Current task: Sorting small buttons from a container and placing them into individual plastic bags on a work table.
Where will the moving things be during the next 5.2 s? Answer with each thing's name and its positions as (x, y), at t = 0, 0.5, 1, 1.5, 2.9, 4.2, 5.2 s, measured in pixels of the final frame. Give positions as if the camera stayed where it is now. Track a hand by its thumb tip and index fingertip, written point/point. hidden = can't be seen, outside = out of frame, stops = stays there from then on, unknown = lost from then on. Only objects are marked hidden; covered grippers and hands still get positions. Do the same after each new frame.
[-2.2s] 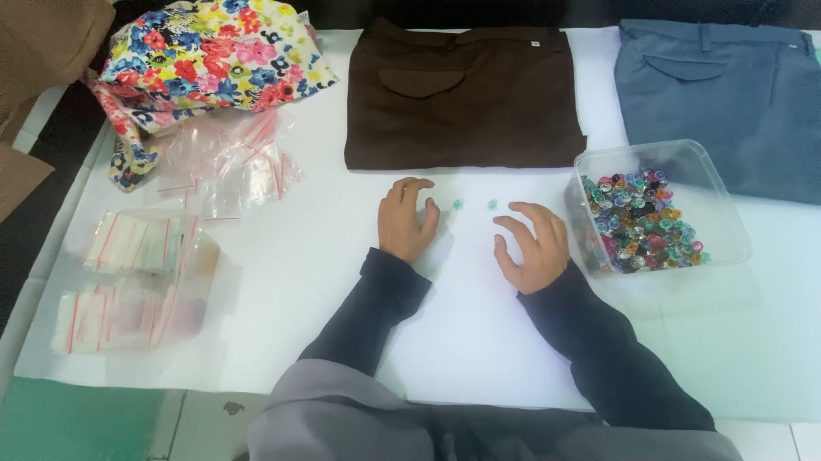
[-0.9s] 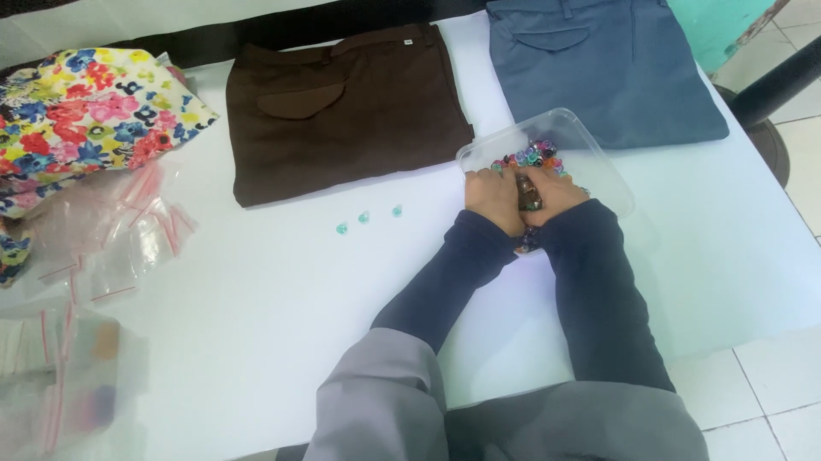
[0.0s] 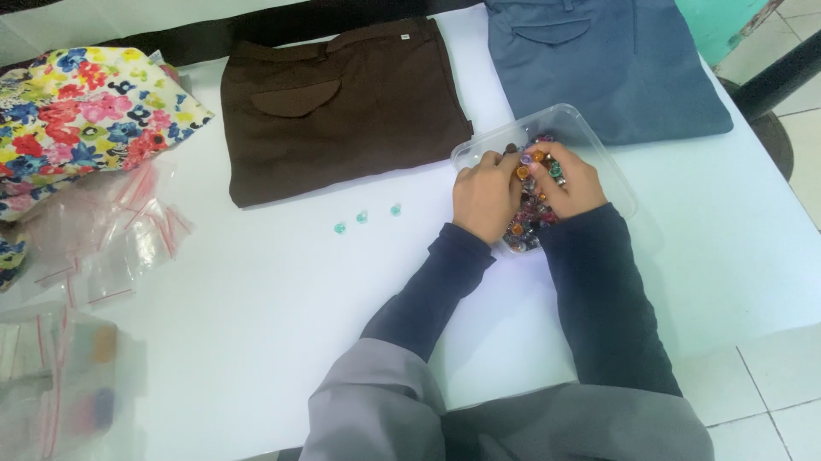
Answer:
small teal button: hidden hidden hidden (529, 158) (318, 232) hidden (309, 228)
left hand: (513, 181)/(517, 157) (541, 186)/(544, 169) (529, 162)/(524, 157) (526, 164)/(524, 159) (317, 231)/(318, 229) (311, 232)/(313, 221) (414, 268)/(408, 248)
right hand: (534, 161)/(531, 149) (539, 172)/(539, 165) (524, 180)/(531, 156) (529, 163)/(531, 157) (367, 233)/(366, 212) (333, 225)/(336, 216) (406, 242)/(409, 228)

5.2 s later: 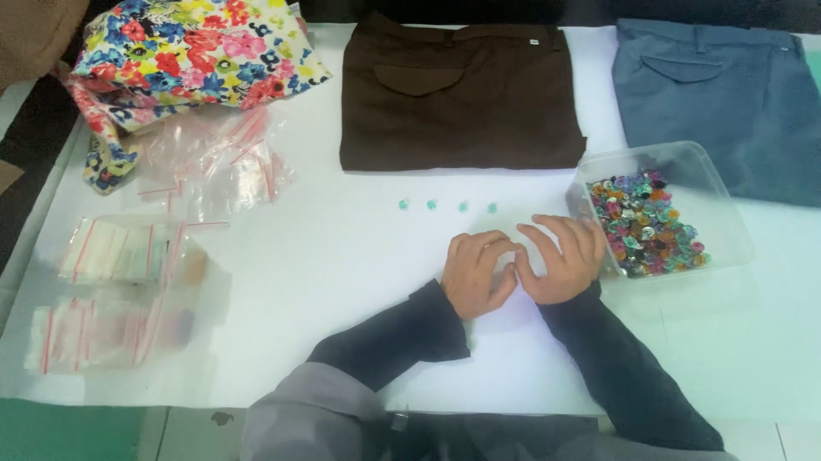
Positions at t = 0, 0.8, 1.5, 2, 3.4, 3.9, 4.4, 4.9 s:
left hand: (515, 267)/(518, 246) (606, 262)/(614, 195) (604, 221)/(609, 214) (638, 225)/(637, 198) (615, 211)/(622, 217) (603, 210)/(610, 211) (651, 205)/(655, 190) (643, 202)/(643, 197)
right hand: (511, 240)/(517, 227) (611, 233)/(618, 187) (630, 232)/(628, 192) (658, 219)/(657, 183) (665, 203)/(676, 183) (629, 227)/(626, 215) (650, 198)/(662, 189) (656, 194)/(651, 188)

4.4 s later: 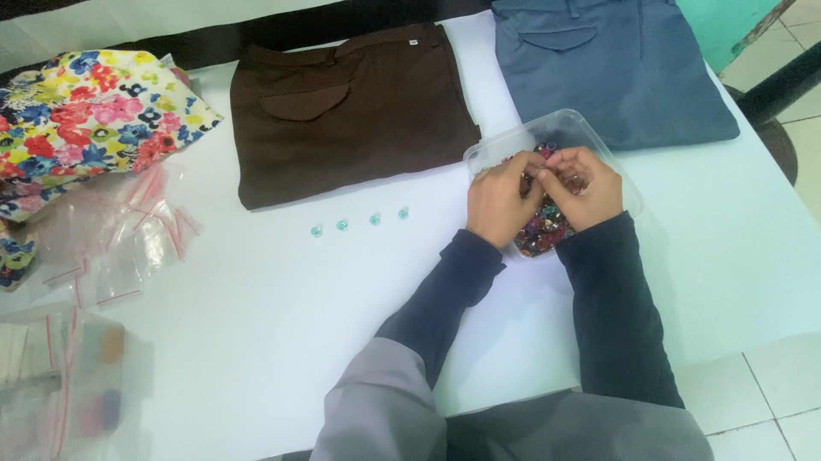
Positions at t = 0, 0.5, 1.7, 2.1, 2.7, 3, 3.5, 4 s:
small teal button: (544, 165) (517, 177) (305, 237) (301, 235) stops
left hand: (540, 180)/(540, 165) (517, 182)/(513, 178) (311, 243)/(305, 236) (305, 243)/(302, 233) (303, 242)/(301, 229) (304, 238)/(295, 217) (392, 281)/(396, 255) (514, 223)/(514, 202)
right hand: (539, 172)/(548, 161) (528, 171)/(522, 167) (363, 227)/(362, 212) (376, 223)/(380, 215) (372, 224)/(373, 205) (392, 219)/(394, 198) (412, 257)/(406, 250) (525, 164)/(512, 157)

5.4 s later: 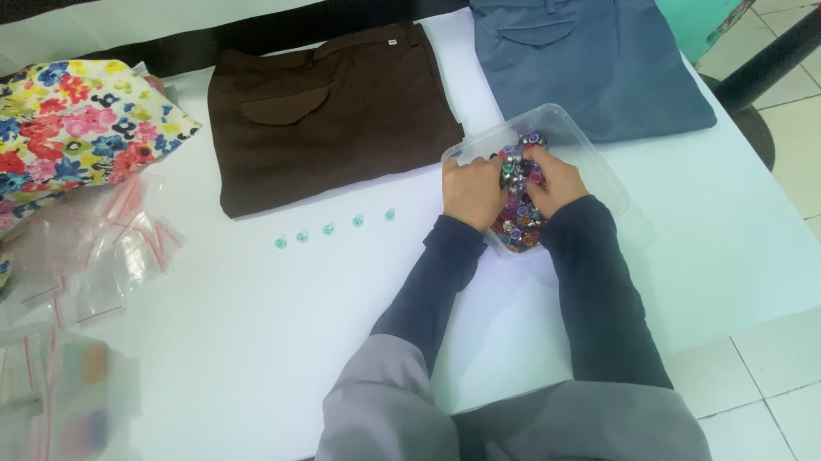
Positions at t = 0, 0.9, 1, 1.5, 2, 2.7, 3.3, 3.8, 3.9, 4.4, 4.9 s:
small teal button: hidden hidden hidden (535, 155) (515, 164) (377, 253) (356, 247) stops
left hand: (505, 190)/(498, 168) (508, 180)/(504, 156) (509, 179)/(508, 138) (536, 174)/(531, 151) (516, 174)/(517, 157) (370, 262)/(371, 253) (354, 255)/(350, 245) (368, 263)/(354, 248) (375, 265)/(367, 253) (434, 237)/(419, 225) (487, 201)/(487, 190)
right hand: (530, 185)/(523, 157) (539, 168)/(525, 155) (545, 171)/(532, 157) (541, 152)/(544, 134) (522, 161)/(523, 151) (390, 270)/(389, 253) (364, 249)/(365, 241) (376, 249)/(374, 236) (383, 251)/(379, 238) (417, 219)/(415, 207) (498, 201)/(488, 158)

